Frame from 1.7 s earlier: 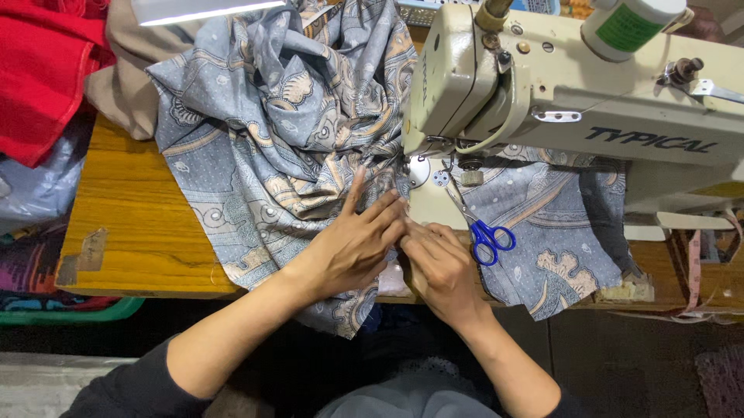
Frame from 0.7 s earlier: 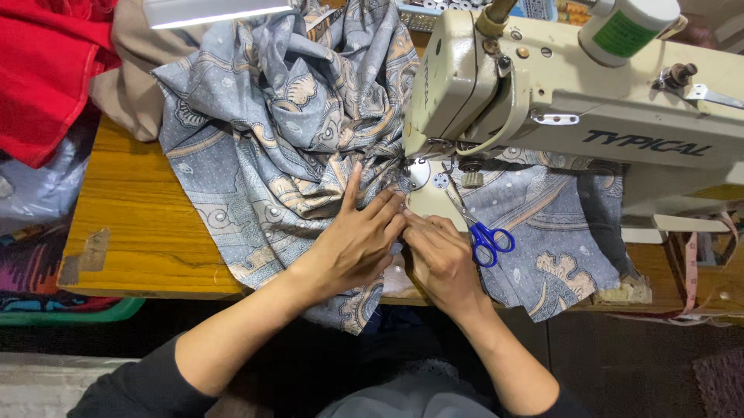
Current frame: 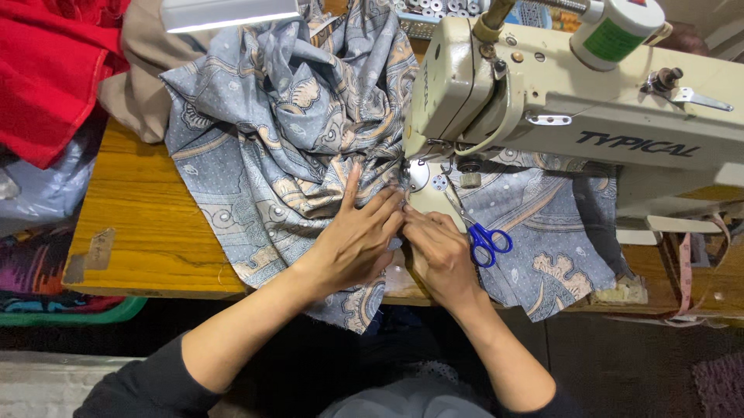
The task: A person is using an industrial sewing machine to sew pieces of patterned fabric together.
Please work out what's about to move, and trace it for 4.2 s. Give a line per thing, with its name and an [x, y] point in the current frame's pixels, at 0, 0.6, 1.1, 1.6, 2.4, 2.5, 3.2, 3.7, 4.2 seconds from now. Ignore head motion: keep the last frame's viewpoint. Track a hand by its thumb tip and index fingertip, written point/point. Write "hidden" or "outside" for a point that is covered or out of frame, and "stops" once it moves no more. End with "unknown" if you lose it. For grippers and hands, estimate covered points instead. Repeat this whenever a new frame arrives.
large blue-grey patterned garment: [302, 151] [301, 151] [299, 152] [300, 153] [305, 162] [303, 161] [309, 170] stops
left hand: [392, 251]/[400, 217] [401, 250]/[399, 211] [405, 237]/[408, 205] [368, 317]/[369, 276] [370, 266]/[353, 295] [368, 271]/[358, 296] [394, 319]/[402, 324] [398, 325]/[390, 334] [387, 314]/[394, 320]
right hand: [404, 229]/[403, 239] [406, 224]/[405, 232] [408, 217]/[401, 226] [403, 243]/[403, 241] [382, 292]/[392, 292] [377, 299]/[387, 304] [402, 310]/[409, 315] [409, 311]/[417, 319] [409, 306]/[411, 310]

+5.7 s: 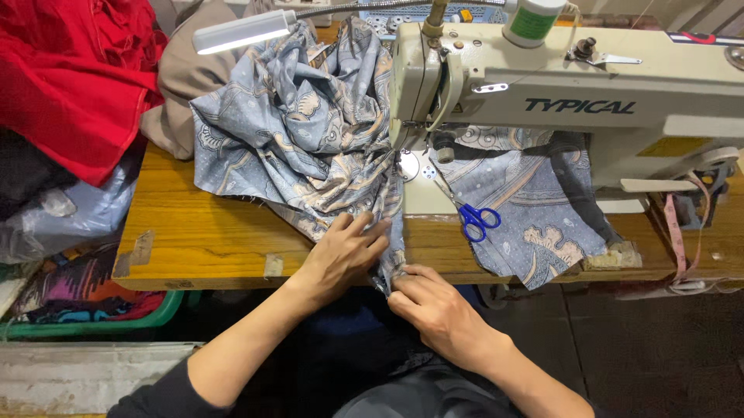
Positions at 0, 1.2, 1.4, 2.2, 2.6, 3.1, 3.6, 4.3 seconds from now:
left hand: [378, 251]/[379, 242] [386, 246]/[398, 235] [385, 253]/[402, 234] [383, 254]/[397, 234] [383, 251]/[397, 230] [381, 244]/[397, 221] [381, 238]/[396, 219] [381, 235]/[397, 215]
right hand: [403, 295]/[401, 306] [401, 298]/[402, 310] [400, 305]/[400, 313] [396, 292]/[400, 308] [397, 289]/[400, 304] [402, 272]/[403, 289] [402, 272]/[404, 285] [400, 266]/[406, 283]

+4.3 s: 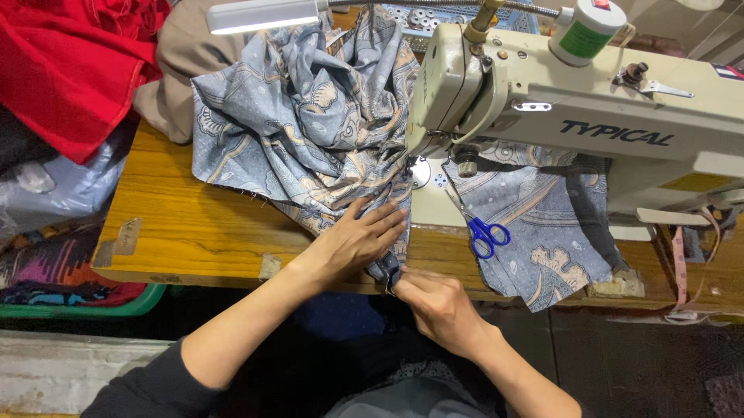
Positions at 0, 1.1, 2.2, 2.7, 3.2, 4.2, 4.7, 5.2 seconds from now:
left hand: [386, 243]/[405, 224] [384, 235]/[406, 218] [381, 230]/[404, 220] [380, 226]/[407, 215] [371, 223]/[406, 213] [377, 226]/[395, 221] [384, 233]/[393, 225] [390, 221]/[391, 219]
right hand: [409, 284]/[413, 302] [422, 276]/[407, 280] [405, 259]/[404, 271] [406, 252]/[405, 261] [404, 250]/[405, 258] [402, 239]/[402, 247] [404, 233]/[397, 236] [405, 225]/[397, 225]

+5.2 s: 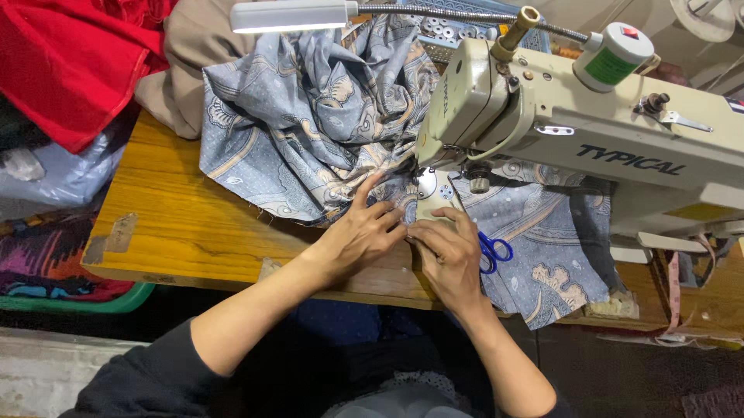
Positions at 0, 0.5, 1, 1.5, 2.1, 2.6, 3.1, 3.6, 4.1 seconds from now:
left hand: [398, 230]/[400, 228] [399, 227]/[411, 216] [390, 222]/[413, 209] [405, 210]/[402, 210] [410, 208]/[401, 207] [416, 220]/[413, 219] [408, 223]/[406, 220] [402, 222]/[409, 215] [403, 223]/[409, 210]
right hand: [414, 235]/[406, 235] [415, 231]/[410, 230] [417, 224]/[412, 224] [415, 217]/[407, 215] [418, 216]/[416, 203] [418, 223]/[416, 220] [418, 221]/[414, 221] [418, 225]/[415, 220] [423, 225]/[420, 214]

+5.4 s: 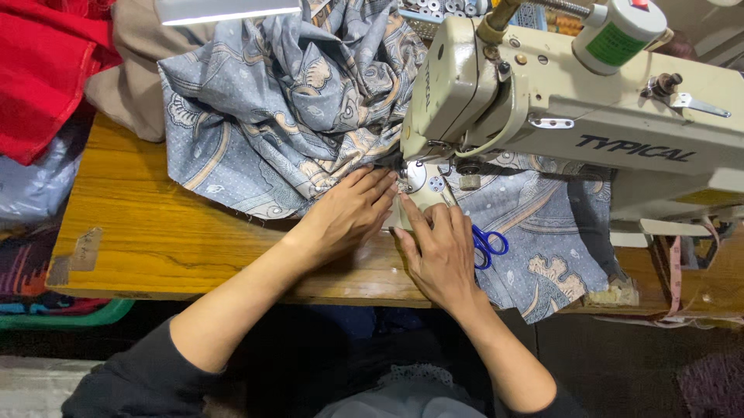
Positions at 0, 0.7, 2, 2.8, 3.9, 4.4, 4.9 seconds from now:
large blue-grey patterned garment: [291, 111] [291, 107] [294, 100] [295, 93] [294, 101] [300, 114] [300, 114]
blue-handled scissors: [481, 239] [481, 239] [481, 239] [481, 239] [481, 239] [435, 213] [467, 232]
left hand: [391, 211]/[398, 187] [390, 206]/[397, 176] [389, 201]/[400, 170] [389, 196]/[397, 156] [330, 151]/[335, 140] [435, 253]/[439, 246] [469, 193]/[475, 172]
right hand: [396, 230]/[402, 199] [399, 229]/[404, 202] [399, 229]/[405, 202] [400, 231]/[406, 205] [434, 227]/[435, 227] [454, 239]/[451, 227] [492, 249]/[490, 240]

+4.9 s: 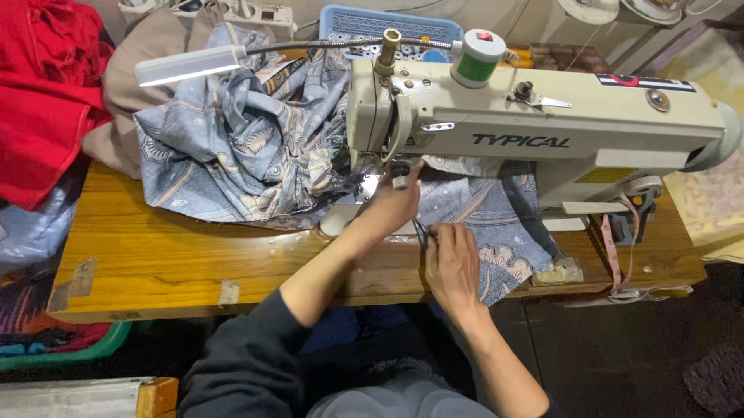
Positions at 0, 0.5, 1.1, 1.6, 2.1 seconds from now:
blue-handled scissors: [423, 235] [458, 215] [457, 208] [434, 218] [426, 206]
small blue-grey patterned fabric piece: [479, 230] [445, 233] [397, 260] [341, 270] [358, 252]
left hand: [417, 199]/[419, 180] [402, 225]/[387, 184] [355, 320]/[354, 290] [261, 249]/[271, 234] [354, 223]/[351, 224]
right hand: [434, 242]/[431, 233] [462, 229]/[464, 202] [457, 216]/[450, 194] [433, 223]/[423, 209] [420, 215]/[423, 211]

